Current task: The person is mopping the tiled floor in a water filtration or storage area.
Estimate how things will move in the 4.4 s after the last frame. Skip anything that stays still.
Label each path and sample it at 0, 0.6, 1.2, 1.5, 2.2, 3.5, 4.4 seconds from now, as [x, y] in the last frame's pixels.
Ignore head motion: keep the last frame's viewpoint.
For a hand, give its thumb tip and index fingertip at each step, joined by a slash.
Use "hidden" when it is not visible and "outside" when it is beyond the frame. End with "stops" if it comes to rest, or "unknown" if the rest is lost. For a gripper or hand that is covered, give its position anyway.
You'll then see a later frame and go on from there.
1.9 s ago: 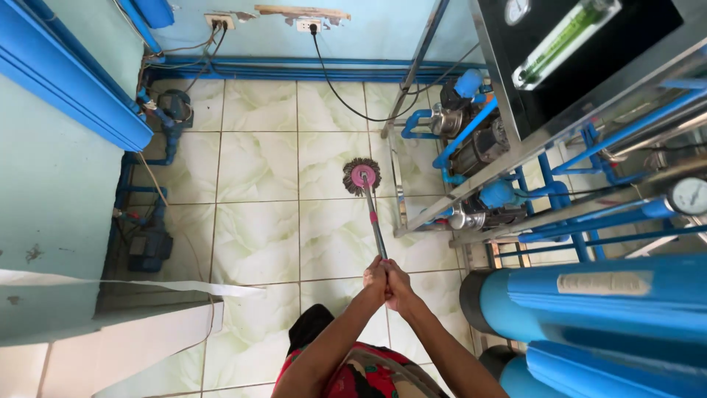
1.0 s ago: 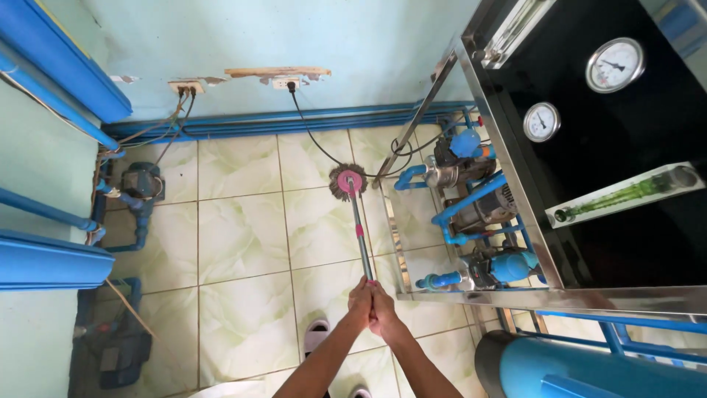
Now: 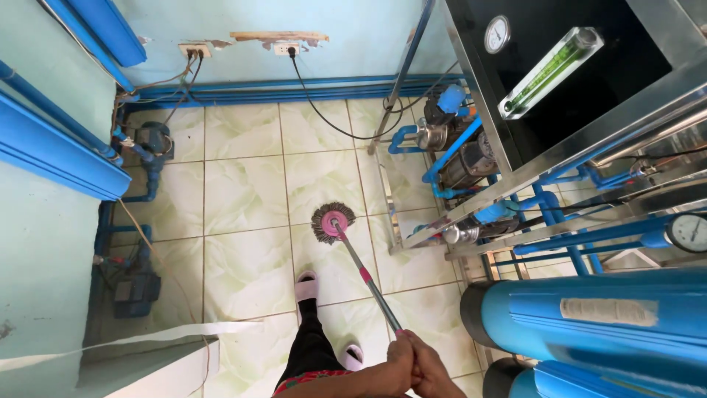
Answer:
pink spin mop with metal handle: [365, 274] [341, 189] [325, 199] [339, 240] [313, 194] [293, 162] [263, 212]
left hand: [401, 321]/[413, 338] [357, 233]/[358, 239] [344, 250]/[348, 255] [372, 296]/[373, 311] [335, 243]/[345, 250] [308, 216]/[313, 223] [293, 263]/[298, 271]
right hand: [406, 332]/[403, 336] [360, 233]/[357, 232] [347, 247]/[345, 242] [373, 295]/[368, 286] [336, 234]/[332, 234] [306, 205]/[304, 205] [288, 254]/[286, 254]

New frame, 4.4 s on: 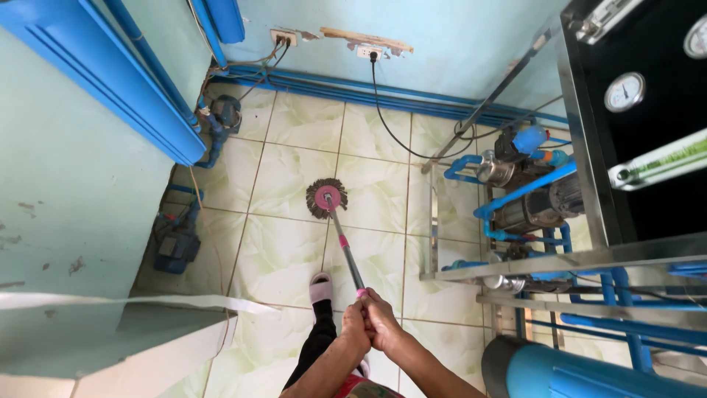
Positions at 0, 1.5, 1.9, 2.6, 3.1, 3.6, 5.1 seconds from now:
pink spin mop with metal handle: [342, 241] [329, 173] [317, 218] [297, 174] [283, 114] [283, 99] [255, 111]
left hand: [358, 298]/[363, 309] [344, 227]/[351, 233] [340, 271]/[340, 285] [316, 222]/[317, 231] [300, 155]/[300, 161] [299, 141]/[300, 149] [276, 157]/[289, 166]
right hand: [363, 294]/[361, 294] [346, 220]/[346, 215] [342, 267]/[341, 259] [317, 216]/[317, 211] [302, 150]/[302, 147] [300, 136]/[297, 136] [280, 153]/[278, 149]

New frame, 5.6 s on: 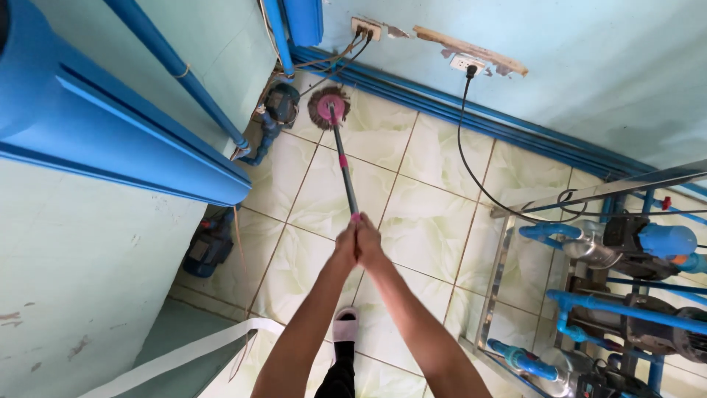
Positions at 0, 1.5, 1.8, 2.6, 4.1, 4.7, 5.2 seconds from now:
pink spin mop with metal handle: [342, 161] [303, 272] [295, 269] [296, 354] [328, 394] [308, 356] [352, 383]
left hand: [352, 221]/[361, 228] [345, 338]/[363, 335] [335, 327]/[351, 327] outside outside outside outside
right hand: [360, 222]/[360, 214] [348, 338]/[342, 327] [339, 330]/[333, 318] outside outside outside outside

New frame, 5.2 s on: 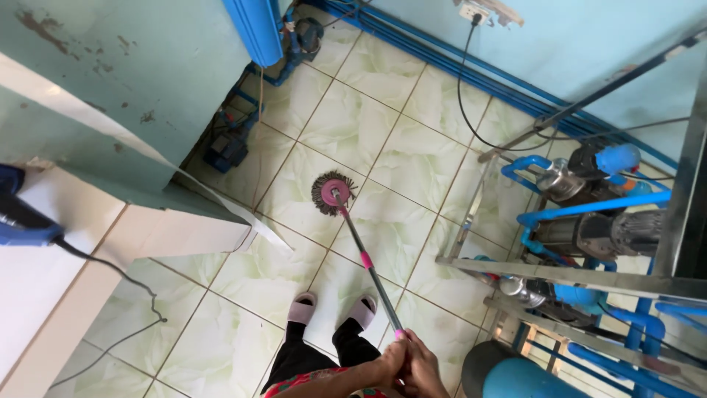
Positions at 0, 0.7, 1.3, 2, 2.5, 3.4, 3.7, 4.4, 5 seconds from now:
pink spin mop with metal handle: [366, 260] [398, 269] [441, 244] [409, 350] [420, 350] [433, 396] [448, 389] stops
left hand: [407, 336]/[417, 355] [421, 345]/[427, 361] [429, 301]/[423, 292] outside outside/[398, 387] outside outside outside outside
right hand: [410, 339]/[404, 330] [432, 367]/[428, 352] [434, 317]/[431, 302] outside outside outside outside outside outside

